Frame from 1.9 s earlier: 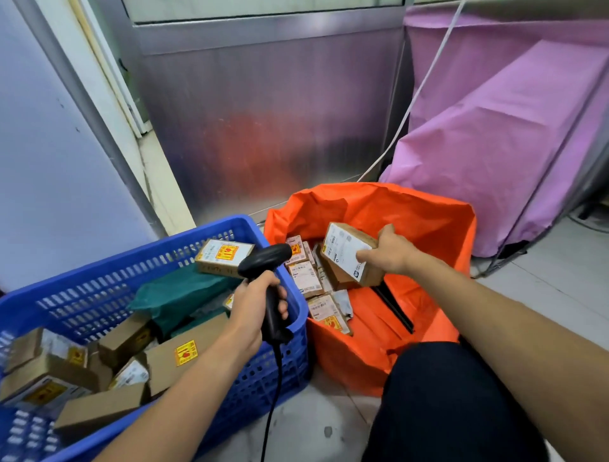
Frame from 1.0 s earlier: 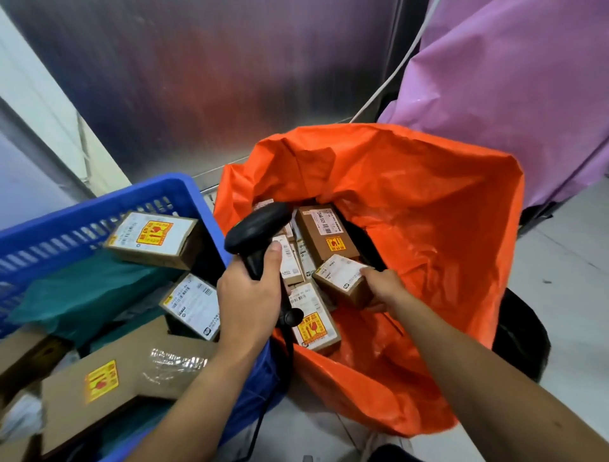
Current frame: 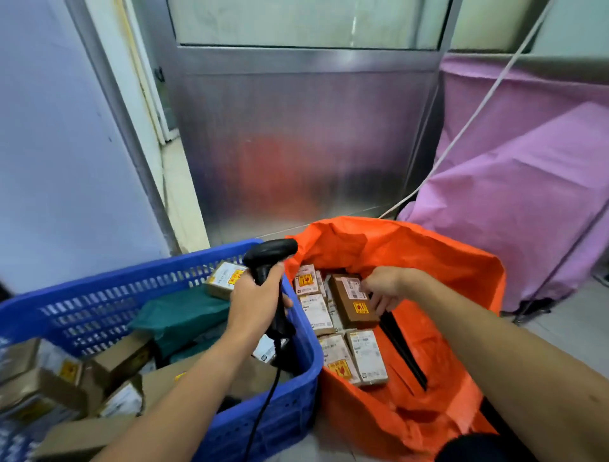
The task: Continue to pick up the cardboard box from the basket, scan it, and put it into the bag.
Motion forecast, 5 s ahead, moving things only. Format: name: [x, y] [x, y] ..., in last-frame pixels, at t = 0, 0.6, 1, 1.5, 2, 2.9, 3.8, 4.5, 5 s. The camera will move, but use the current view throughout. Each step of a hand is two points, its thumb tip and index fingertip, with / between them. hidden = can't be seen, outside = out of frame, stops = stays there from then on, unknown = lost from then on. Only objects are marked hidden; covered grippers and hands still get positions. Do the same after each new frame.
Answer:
black handheld barcode scanner: [271, 279] [17, 326] [2, 360] [45, 346] [35, 346] [47, 335] [73, 348] [25, 330] [33, 319]
taped cardboard box with white label: [252, 378] [252, 378] [252, 378] [252, 378] [245, 380] [233, 371] [145, 293] [108, 292] [126, 279]
left hand: [280, 264]/[280, 280] [35, 292]/[42, 305] [13, 342]/[27, 343] [63, 333]/[70, 339] [56, 329]/[65, 338] [62, 320]/[72, 326] [92, 305]/[104, 330] [45, 283]/[57, 304] [60, 288]/[82, 294]
right hand: [362, 290]/[365, 298] [248, 277]/[252, 292] [212, 319]/[219, 329] [225, 367]/[239, 339] [222, 387]/[235, 350] [206, 370]/[231, 335] [160, 333]/[169, 259] [132, 347]/[142, 265] [149, 307]/[168, 240]

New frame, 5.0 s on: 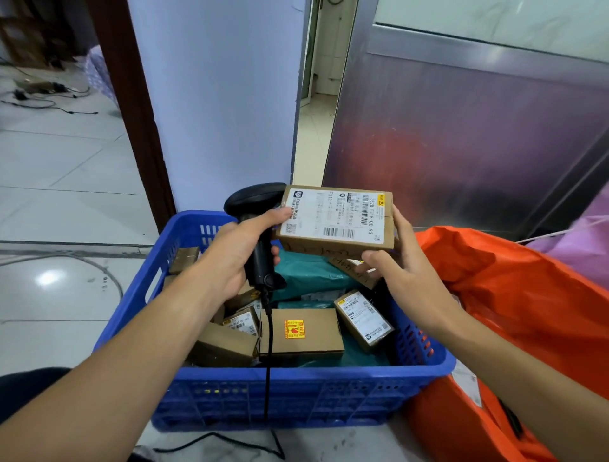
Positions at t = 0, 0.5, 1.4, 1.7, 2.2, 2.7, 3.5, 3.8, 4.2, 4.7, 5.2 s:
black handheld barcode scanner: [259, 231] [271, 241] [274, 237] [268, 241] [282, 251] [277, 250] [276, 253] [275, 253] [275, 253] [285, 262] [333, 271]
taped cardboard box with white label: [337, 221] [358, 250] [329, 265] [357, 253] [390, 239] [385, 241] [388, 242] [392, 240] [391, 241] [435, 252] [518, 273]
left hand: [290, 211]/[288, 223] [307, 227]/[297, 233] [311, 217]/[305, 230] [294, 213]/[292, 234] [314, 245]/[310, 246] [312, 243]/[305, 244] [312, 247]/[305, 248] [310, 245]/[303, 248] [309, 246]/[303, 247] [321, 255]/[313, 257] [367, 270]/[355, 270]
right hand: [362, 251]/[384, 197] [378, 228]/[394, 213] [335, 268]/[336, 257] [353, 259]/[375, 246] [380, 242]/[408, 234] [377, 245]/[404, 236] [378, 247]/[406, 236] [380, 244]/[412, 235] [381, 246]/[412, 235] [433, 259]/[459, 244] [525, 280]/[554, 259]

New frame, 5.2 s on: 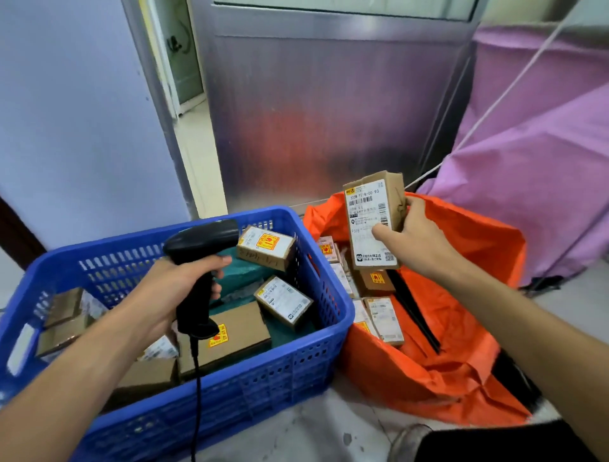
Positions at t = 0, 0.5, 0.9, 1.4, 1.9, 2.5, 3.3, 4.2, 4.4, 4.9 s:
black handheld barcode scanner: [198, 271] [278, 268] [307, 275] [308, 276] [306, 275] [245, 263] [134, 264] [165, 271] [170, 266] [171, 261]
taped cardboard box with white label: [374, 220] [424, 282] [420, 310] [402, 318] [398, 313] [393, 324] stops
left hand: [233, 259]/[225, 263] [303, 262]/[299, 263] [330, 267]/[326, 272] [330, 268]/[327, 274] [327, 267]/[323, 273] [267, 250]/[265, 258] [160, 247]/[163, 254] [186, 256]/[188, 263] [190, 250]/[190, 257] [190, 244]/[190, 252]
right hand: [376, 226]/[397, 200] [434, 264]/[447, 266] [421, 297]/[444, 306] [404, 329]/[412, 331] [413, 327]/[414, 325] [367, 267]/[362, 269] [277, 246]/[283, 236] [276, 261]/[281, 235] [277, 265]/[283, 238] [264, 274]/[283, 247]

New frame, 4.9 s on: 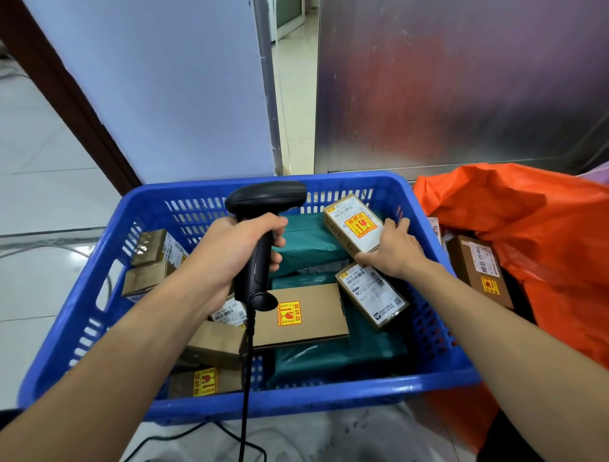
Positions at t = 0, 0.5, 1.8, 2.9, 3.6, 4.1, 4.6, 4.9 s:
black handheld barcode scanner: [260, 238] [275, 235] [219, 304] [259, 328] [271, 332] [272, 339] [273, 334] [299, 346]
cardboard box with yellow fragile sticker on its label: [355, 227] [371, 221] [377, 266] [444, 251] [446, 255] [449, 255] [458, 246] [548, 235]
left hand: [286, 220]/[284, 230] [309, 226]/[302, 228] [232, 269]/[260, 269] [312, 314]/[300, 315] [321, 314]/[310, 332] [324, 318]/[311, 344] [325, 318]/[313, 341] [347, 334]/[331, 354]
right hand: [357, 258]/[386, 229] [379, 272]/[418, 226] [372, 312]/[403, 277] [442, 297]/[474, 251] [445, 300]/[476, 251] [449, 303]/[478, 255] [465, 291]/[494, 249] [555, 279]/[602, 252]

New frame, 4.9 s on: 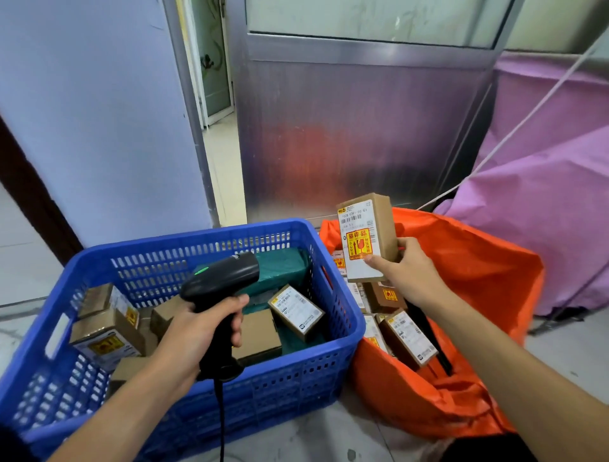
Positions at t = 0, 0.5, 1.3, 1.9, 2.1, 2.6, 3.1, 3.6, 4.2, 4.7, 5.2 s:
black handheld barcode scanner: [221, 309] [303, 304] [351, 271] [363, 276] [363, 276] [365, 265] [297, 261] [156, 263] [174, 272] [186, 269] [182, 271]
cardboard box with yellow fragile sticker on its label: [366, 237] [391, 232] [391, 280] [367, 272] stops
left hand: [249, 298]/[241, 311] [325, 293]/[320, 306] [359, 263]/[364, 280] [374, 265]/[372, 273] [375, 264]/[375, 278] [375, 259]/[377, 275] [319, 249]/[316, 269] [176, 246]/[177, 265] [192, 255]/[195, 269] [202, 253]/[205, 267] [200, 255]/[202, 269]
right hand: [364, 257]/[389, 241] [401, 248]/[410, 249] [401, 279]/[404, 291] [385, 286]/[381, 289] [389, 272]/[387, 280] [416, 209]/[418, 226] [378, 179]/[376, 193] [314, 261]/[321, 272] [298, 312]/[302, 298] [300, 331]/[302, 304] [292, 331]/[307, 307]

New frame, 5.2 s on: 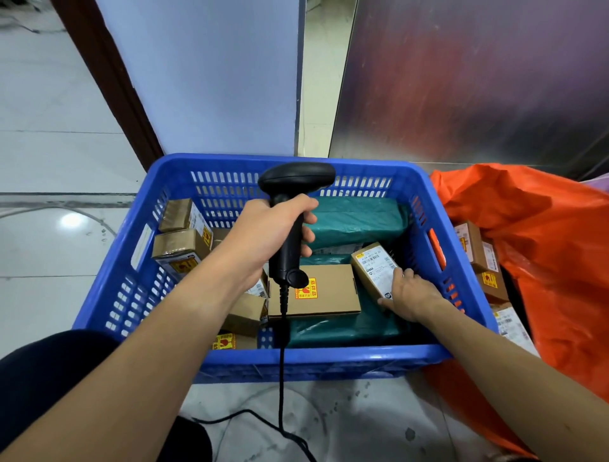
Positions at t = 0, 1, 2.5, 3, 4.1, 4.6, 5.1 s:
black handheld barcode scanner: [290, 217] [311, 230] [330, 233] [328, 226] [345, 238] [347, 244] [348, 245]
flat cardboard box with white label: [377, 272] [441, 227] [410, 285] [436, 249] [510, 211] [505, 217] [506, 217]
left hand: [316, 201]/[315, 219] [343, 231]/[337, 228] [386, 215]/[371, 226] [367, 206]/[359, 214] [385, 234]/[381, 239] [387, 237]/[383, 251] [389, 239]/[384, 253]
right hand: [378, 300]/[398, 276] [453, 232]/[487, 223] [420, 299]/[395, 269] [427, 264]/[436, 234] [502, 216]/[522, 189] [496, 221]/[521, 195] [496, 222]/[520, 195]

